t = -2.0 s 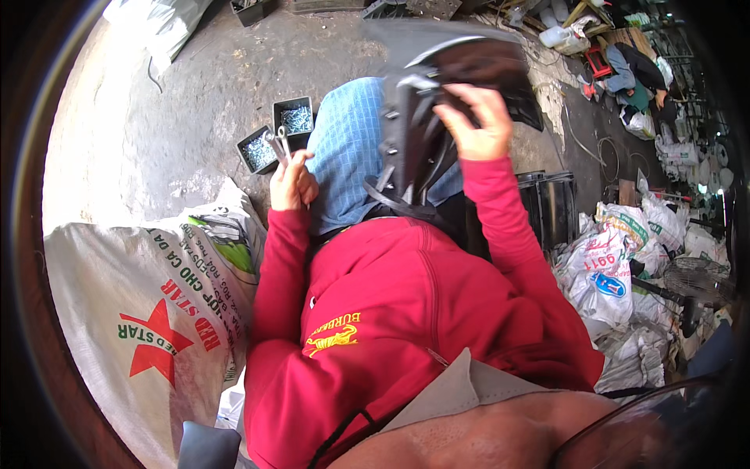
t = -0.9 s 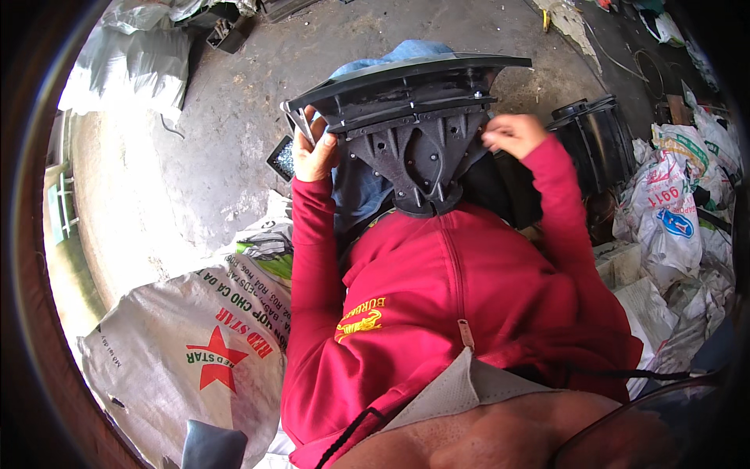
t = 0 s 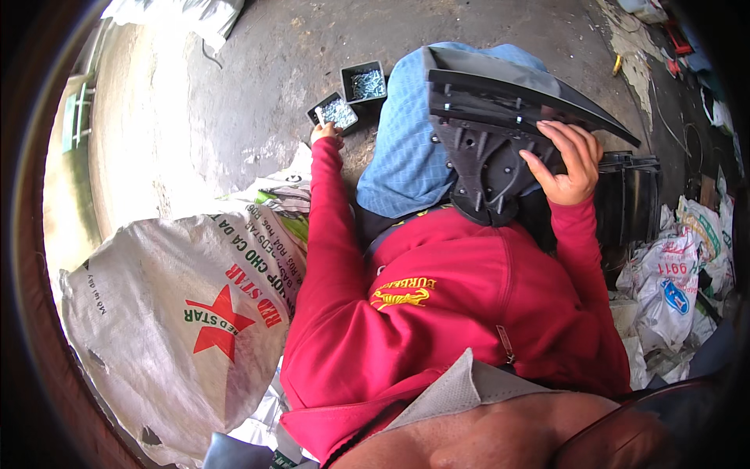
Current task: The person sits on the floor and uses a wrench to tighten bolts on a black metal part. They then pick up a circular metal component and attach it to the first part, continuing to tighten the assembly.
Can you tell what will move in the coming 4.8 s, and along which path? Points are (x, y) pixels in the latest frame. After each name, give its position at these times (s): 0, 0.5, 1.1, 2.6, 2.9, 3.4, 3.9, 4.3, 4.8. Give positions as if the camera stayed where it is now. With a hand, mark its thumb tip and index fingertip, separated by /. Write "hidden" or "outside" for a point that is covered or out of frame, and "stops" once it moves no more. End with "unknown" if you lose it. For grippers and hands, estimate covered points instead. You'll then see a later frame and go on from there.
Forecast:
black flared horn-shaped part: (504, 129) (506, 128) (517, 123) (516, 113) (519, 107) stops
silver combination wrench: (321, 118) (320, 112) (319, 103) (400, 103) (404, 104) (410, 117) (388, 109) (387, 127) (397, 120)
left hand: (330, 121)/(331, 122) (344, 125)/(333, 120) (328, 93)/(329, 97) (418, 103)/(421, 89) (413, 107)/(422, 89) (409, 114)/(424, 94) (404, 114)/(418, 100) (402, 118)/(425, 96) (399, 111)/(419, 95)
right hand: (527, 150)/(541, 126) (532, 153)/(548, 131) (532, 159)/(507, 144) (446, 122)/(445, 105) (447, 118)/(448, 95) (447, 120)/(450, 99) (446, 124)/(446, 99) (447, 121)/(448, 97) (446, 128)/(441, 97)

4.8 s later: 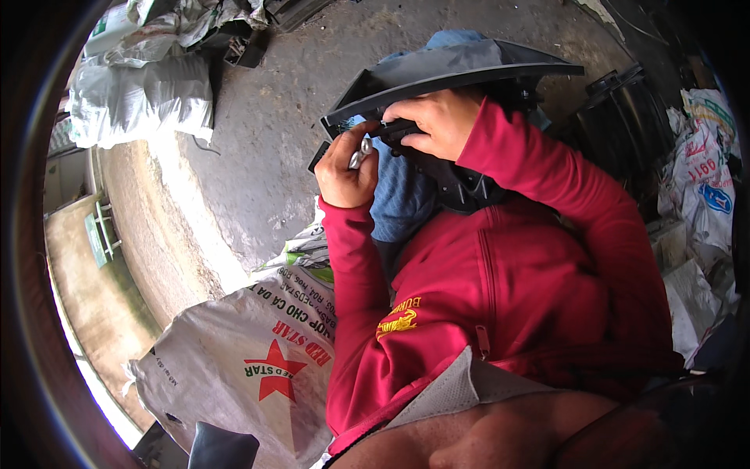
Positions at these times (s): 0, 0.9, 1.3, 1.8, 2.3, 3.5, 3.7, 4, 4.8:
black flared horn-shaped part: (457, 90) (453, 92) (453, 92) (442, 93) (451, 106) (451, 106) (451, 106) (463, 96) (472, 87)
silver combination wrench: (360, 155) (358, 170) (345, 177) (346, 168) (331, 169) (329, 183) (363, 183) (329, 180) (358, 156)
left hand: (358, 146)/(368, 125) (364, 152)/(364, 123) (353, 157)/(357, 126) (357, 153)/(358, 124) (318, 152)/(330, 144) (301, 178)/(332, 147) (349, 185)/(377, 141) (334, 177)/(353, 168) (373, 142)/(370, 137)
right hand: (407, 142)/(389, 117) (402, 144)/(386, 118) (405, 139)/(390, 115) (407, 145)/(393, 120) (404, 150)/(388, 127) (406, 185)/(405, 162) (402, 199)/(406, 188) (417, 146)/(416, 119) (416, 135)/(412, 109)

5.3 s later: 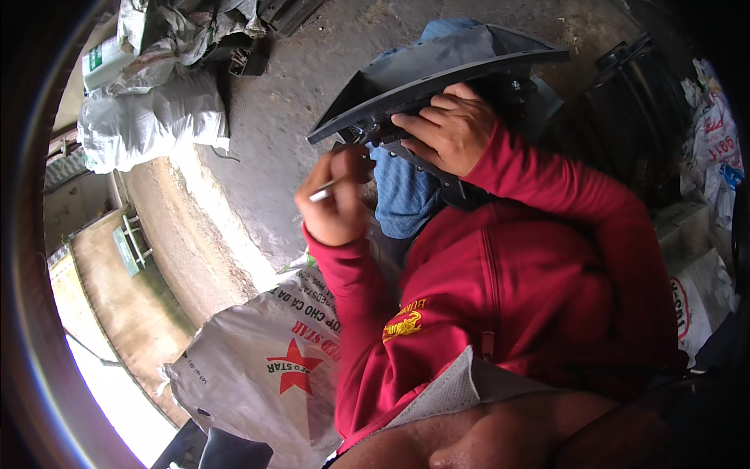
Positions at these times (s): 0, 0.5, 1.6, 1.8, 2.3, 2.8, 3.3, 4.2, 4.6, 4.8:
black flared horn-shaped part: (445, 91) (436, 94) (433, 97) (440, 92) (432, 97) (460, 88) (447, 99) (425, 99) (424, 96) (433, 89)
silver combination wrench: (340, 176) (343, 179) (371, 197) (405, 155) (319, 185) (346, 163) (309, 185) (331, 167) (360, 191) (331, 189)
left hand: (337, 159)/(351, 153) (339, 170)/(351, 161) (380, 163)/(378, 153) (396, 142)/(388, 143) (297, 182)/(337, 171) (356, 140)/(364, 145) (287, 182)/(312, 176) (303, 169)/(337, 154) (368, 149)/(364, 154) (340, 147)/(354, 148)
right hand: (405, 141)/(393, 117) (391, 151)/(385, 126) (395, 147)/(398, 129) (401, 142)/(402, 128) (393, 146)/(399, 131) (376, 146)/(383, 128) (388, 153)/(392, 143) (405, 153)/(421, 148) (407, 156)/(415, 150) (408, 150)/(420, 146)

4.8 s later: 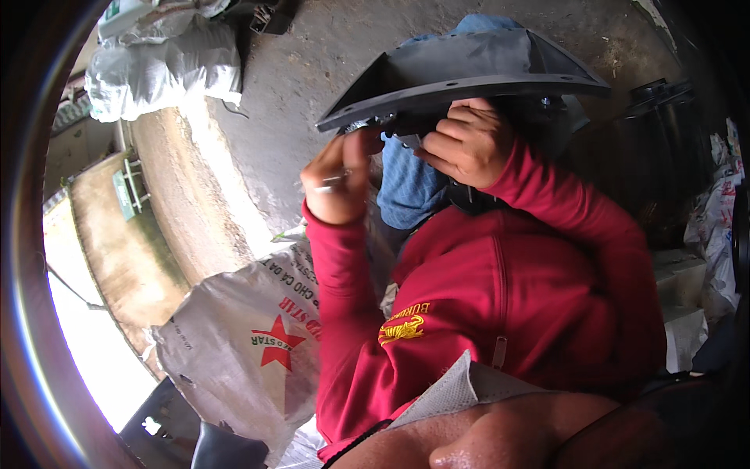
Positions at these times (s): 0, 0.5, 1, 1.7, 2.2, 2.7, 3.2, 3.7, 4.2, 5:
silver combination wrench: (340, 176) (330, 183) (324, 158) (388, 161) (344, 161) (377, 163) (333, 153) (344, 137) (386, 140) (376, 149)
left hand: (356, 134)/(370, 136) (334, 148)/(346, 142) (335, 136)/(356, 130) (390, 129)/(385, 125) (339, 148)/(355, 140) (390, 130)/(383, 130) (324, 139)/(348, 131) (326, 130)/(352, 123) (391, 112)/(378, 130) (387, 127)/(384, 127)
right hand: (426, 149)/(438, 147) (421, 156)/(431, 153) (420, 156)/(433, 151) (408, 130)/(411, 111) (407, 131)/(414, 112) (414, 131)/(413, 112) (420, 131)/(415, 113) (417, 136)/(414, 125) (418, 134)/(423, 128) (424, 141)/(429, 131)

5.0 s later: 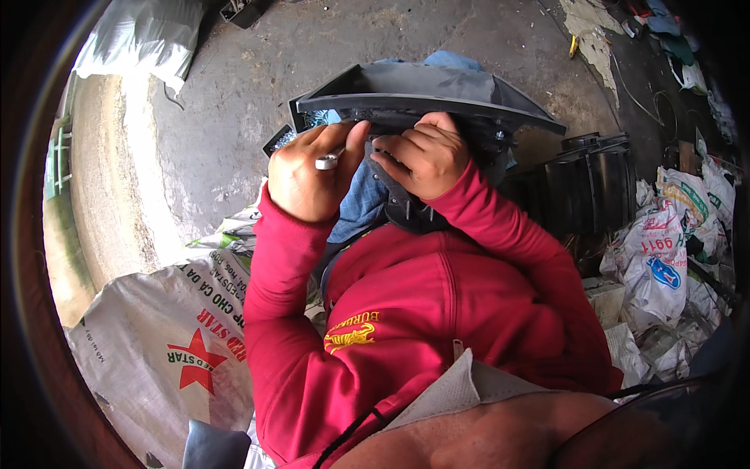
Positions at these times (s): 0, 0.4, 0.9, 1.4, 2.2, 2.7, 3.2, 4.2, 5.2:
silver combination wrench: (335, 155) (334, 167) (294, 138) (329, 148) (305, 164) (313, 168) (296, 139) (348, 168) (338, 167)
left hand: (352, 135)/(348, 134) (358, 138)/(350, 137) (277, 129)/(310, 126) (355, 129)/(343, 126) (330, 127)/(333, 131) (340, 137)/(338, 134) (287, 129)/(318, 128) (346, 135)/(345, 133) (354, 136)/(346, 139)
right hand: (379, 156)/(387, 147) (376, 159)/(382, 149) (375, 160)/(379, 149) (376, 160)/(382, 151) (375, 161)/(384, 156) stops

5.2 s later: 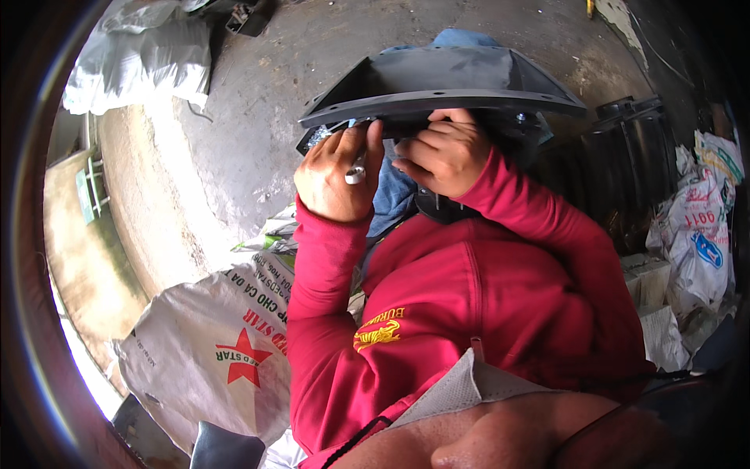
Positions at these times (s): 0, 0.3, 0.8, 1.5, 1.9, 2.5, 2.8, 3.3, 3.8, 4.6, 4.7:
black flared horn-shaped part: (445, 110) (442, 114) (439, 119) (441, 121) (441, 121) (441, 121) (444, 132) (442, 93) (449, 124) (444, 128) (445, 121)
silver combination wrench: (357, 166) (315, 156) (317, 147) (470, 197) (461, 188) (420, 188) (422, 168) (323, 85) (410, 160) (433, 158) (437, 150)
left hand: (369, 133)/(362, 138) (312, 136)/(336, 129) (304, 132)/(331, 127) (462, 194)/(479, 165) (464, 188)/(471, 167) (416, 202)/(427, 183) (404, 188)/(401, 162) (325, 105)/(330, 92) (377, 202)/(391, 162) (400, 183)/(426, 143) (400, 183)/(428, 143)
right hand: (400, 163)/(407, 154) (397, 158)/(411, 160) (395, 163)/(407, 159) (487, 153)/(454, 139) (490, 153)/(451, 135) (569, 145)/(543, 119) (506, 117)/(540, 61) (541, 17)/(540, 45) (545, 48)/(547, 83) (542, 57)/(533, 83) (540, 58)/(534, 84)

